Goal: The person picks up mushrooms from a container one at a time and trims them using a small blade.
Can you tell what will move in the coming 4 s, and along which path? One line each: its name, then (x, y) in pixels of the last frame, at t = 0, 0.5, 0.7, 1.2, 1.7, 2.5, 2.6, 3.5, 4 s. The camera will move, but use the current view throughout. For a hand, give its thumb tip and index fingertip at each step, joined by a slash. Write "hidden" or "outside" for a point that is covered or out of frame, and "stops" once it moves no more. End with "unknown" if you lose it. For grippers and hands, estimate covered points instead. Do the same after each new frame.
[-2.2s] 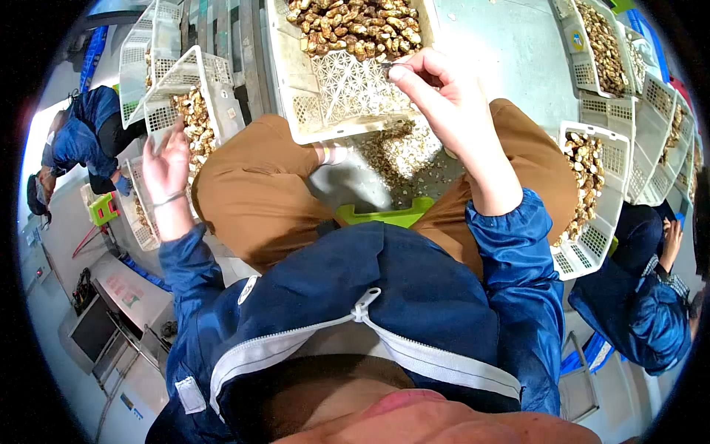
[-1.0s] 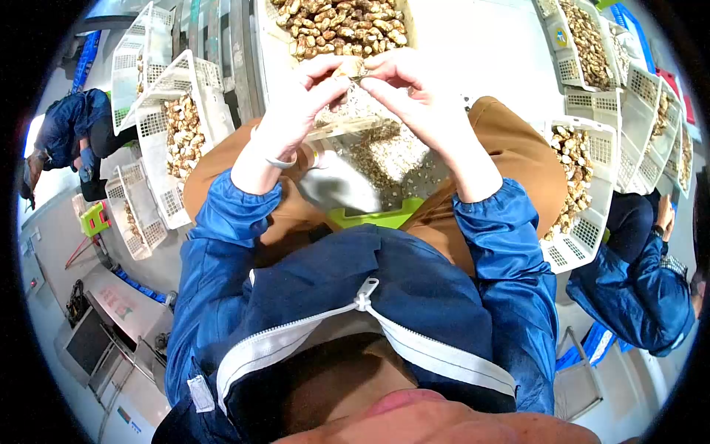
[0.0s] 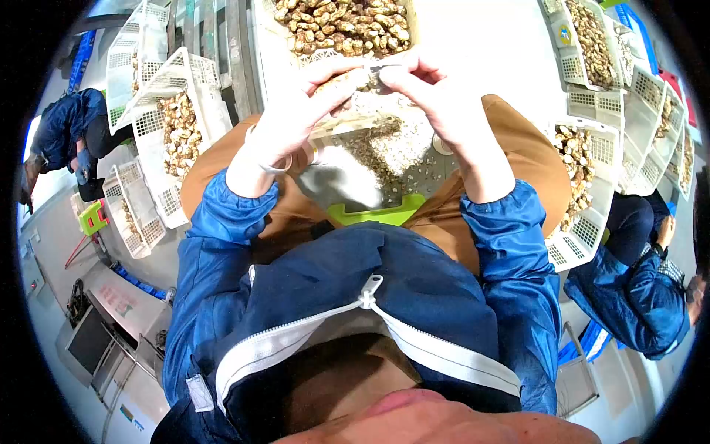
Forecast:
small metal blade: (376, 73) (372, 74) (378, 76) (367, 80) (371, 81) (372, 77) (373, 74) (376, 75) (359, 88)
brown and white mushroom: (345, 83) (344, 95) (347, 95) (339, 95) (336, 94) (337, 89) (342, 85) (349, 94) (341, 99)
left hand: (353, 84)/(366, 65) (349, 77)/(362, 69) (345, 75)/(361, 70) (334, 66)/(353, 70) (335, 67)/(353, 80) (331, 60)/(362, 76) (333, 65)/(365, 80) (338, 71)/(362, 91) (327, 66)/(352, 96)
right hand: (385, 77)/(384, 78) (382, 81)/(382, 82) (385, 77)/(386, 79) (376, 85)/(378, 83) (380, 82)/(379, 82) (381, 76)/(380, 80) (382, 75)/(380, 78) (383, 78)/(380, 79) (369, 91)/(370, 90)

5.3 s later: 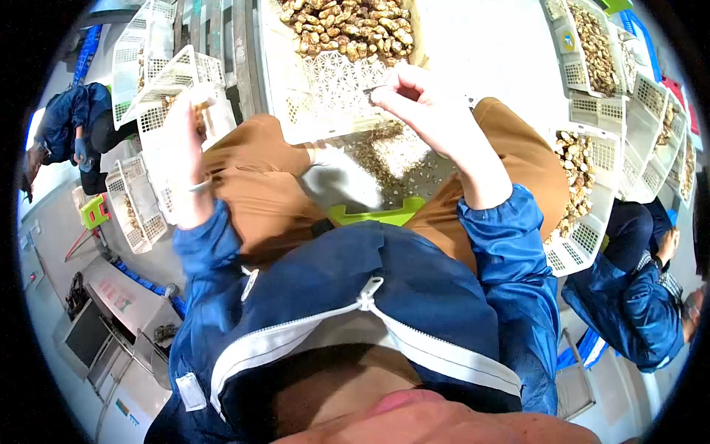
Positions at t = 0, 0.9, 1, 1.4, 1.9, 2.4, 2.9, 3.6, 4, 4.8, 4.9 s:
small metal blade: (371, 91) (388, 82) (388, 83) (381, 82) (403, 76) (382, 68) (389, 72) (381, 76) (368, 89) (378, 77) (376, 77)
brown and white mushroom: hidden hidden hidden (332, 60) (373, 68) (350, 71) (353, 83) (346, 93) (344, 98) stops
left hand: (184, 101)/(202, 95) (326, 48)/(310, 44) (325, 50)/(310, 45) (321, 61)/(332, 64) (356, 73)/(366, 53) (356, 83)/(356, 50) (361, 96)/(366, 70) (342, 80)/(360, 75) (339, 75)/(366, 75) (334, 77)/(356, 74) (334, 86)/(356, 83)
right hand: (379, 98)/(389, 103) (398, 86)/(406, 88) (398, 88)/(406, 88) (391, 86)/(404, 88) (408, 88)/(416, 82) (386, 80)/(398, 77) (391, 80)/(393, 81) (388, 83)/(389, 84) (377, 90)/(381, 87) (385, 81)/(390, 83) (385, 76)/(389, 82)

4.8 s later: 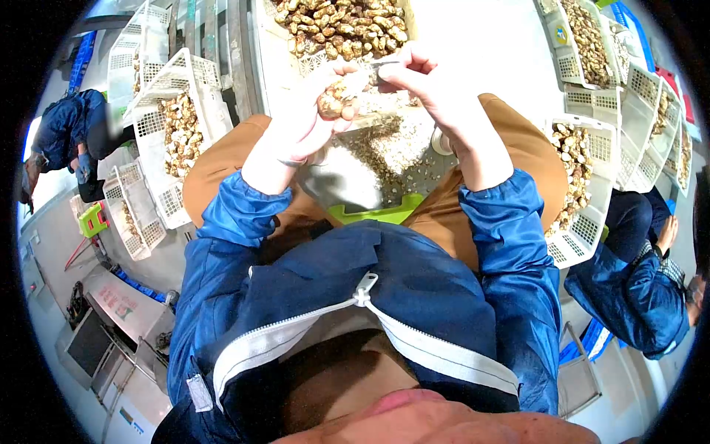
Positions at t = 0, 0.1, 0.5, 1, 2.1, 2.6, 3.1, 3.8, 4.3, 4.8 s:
small metal blade: (376, 70) (374, 69) (380, 69) (392, 59) (371, 80) (361, 88) (368, 85) (367, 87) (378, 73) (368, 84)
brown and white mushroom: (341, 95) (339, 96) (166, 141) hidden hidden hidden hidden hidden hidden hidden
brown and white mushroom: hidden hidden hidden (326, 47) (351, 74) (345, 83) (356, 80) (349, 80) stops
left hand: (332, 71)/(353, 69) (332, 80)/(354, 77) (156, 130)/(155, 123) (336, 49)/(327, 52) (359, 92)/(361, 53) (351, 101)/(355, 65) (344, 86)/(363, 65) (350, 88)/(362, 66) (352, 96)/(358, 65) (351, 92)/(348, 53)
right hand: (383, 74)/(388, 76) (383, 68)/(387, 74) (386, 76)/(401, 81) (399, 66)/(404, 66) (378, 91)/(385, 83) (372, 92)/(378, 82) (376, 94)/(381, 83) (376, 89)/(380, 82) (384, 80)/(385, 80) (375, 88)/(378, 88)

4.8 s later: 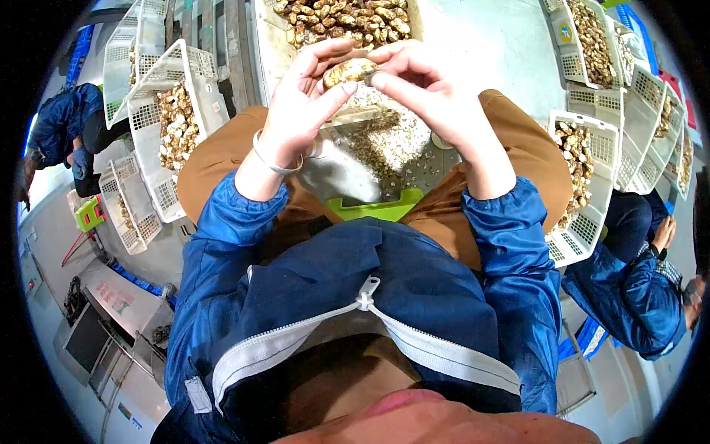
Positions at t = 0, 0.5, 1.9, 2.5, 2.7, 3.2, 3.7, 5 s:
small metal blade: (372, 77) (373, 71) (380, 69) (371, 71) (376, 70) (395, 59) (410, 41) (379, 64)
brown and white mushroom: hidden hidden hidden hidden hidden hidden (342, 6) (351, 70)
left hand: (353, 84)/(351, 43) (354, 95)/(354, 50) (338, 79)/(353, 53) (343, 87)/(351, 53) (343, 93)/(349, 54) (141, 141)/(129, 127) (346, 23)/(349, 10) (367, 87)/(372, 53)
right hand: (379, 81)/(381, 81) (384, 75)/(385, 75) (388, 73)/(391, 73) (383, 75)/(385, 75) (386, 73)/(384, 74) (403, 63)/(407, 67) (418, 48)/(422, 54) (386, 78)/(392, 75)

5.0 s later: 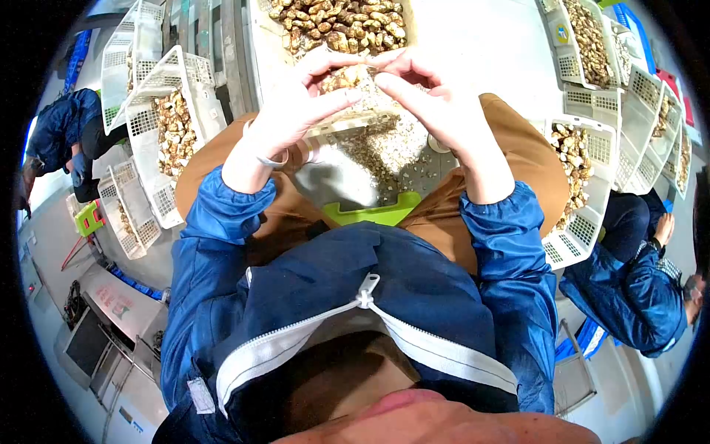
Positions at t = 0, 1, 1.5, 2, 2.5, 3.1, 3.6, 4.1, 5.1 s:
small metal blade: (373, 73) (374, 76) (381, 69) (368, 80) (380, 69) (410, 40) (418, 43) (388, 83) (382, 81)
brown and white mushroom: hidden hidden hidden hidden hidden hidden (338, 44) (364, 78) (354, 92)
left hand: (361, 96)/(366, 62) (359, 95)/(362, 50) (358, 99)/(362, 64) (358, 93)/(366, 54) (347, 93)/(361, 43) (250, 56)/(252, 37) (351, 48)/(332, 44) (376, 95)/(378, 68) (358, 109)/(370, 73)
right hand: (380, 88)/(386, 84) (380, 82)/(389, 84) (386, 76)/(386, 70) (380, 82)/(380, 79) (387, 70)/(384, 67) (417, 49)/(422, 58) (425, 51)/(432, 59) (398, 93)/(405, 88) (388, 90)/(389, 89)

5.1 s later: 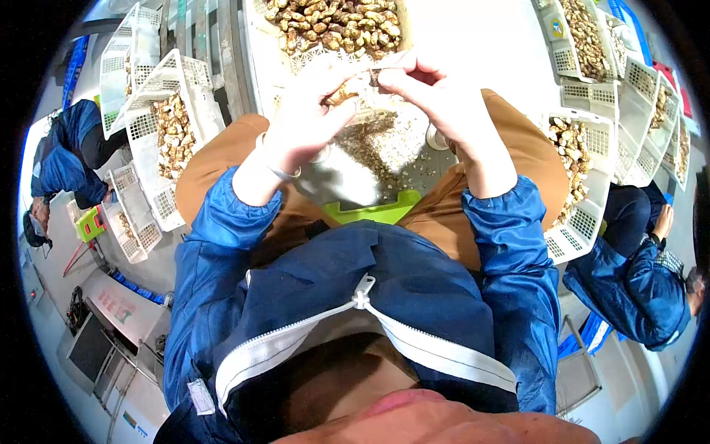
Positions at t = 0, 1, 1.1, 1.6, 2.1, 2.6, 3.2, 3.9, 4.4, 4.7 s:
small metal blade: (375, 75) (361, 84) (371, 77) (379, 72) (363, 83) (388, 63) (407, 40) (359, 71) (357, 75) (359, 78)
brown and white mushroom: (348, 88) (348, 85) (351, 84) (347, 84) (350, 80) (239, 105) hidden hidden hidden hidden
brown and white mushroom: hidden hidden hidden hidden hidden hidden (322, 3) (325, 62) (341, 74) (334, 86)
left hand: (352, 104)/(363, 68) (342, 94)/(361, 60) (341, 96)/(364, 60) (355, 99)/(354, 71) (342, 81)/(354, 72) (225, 95)/(244, 83) (332, 17)/(325, 5) (309, 61)/(318, 42) (340, 79)/(348, 65) (347, 102)/(350, 73)
right hand: (381, 83)/(382, 83) (371, 86)/(371, 82) (381, 81)/(382, 82) (386, 77)/(385, 77) (375, 83)/(376, 81) (394, 66)/(394, 72) (413, 46)/(416, 56) (368, 81)/(369, 77) stops

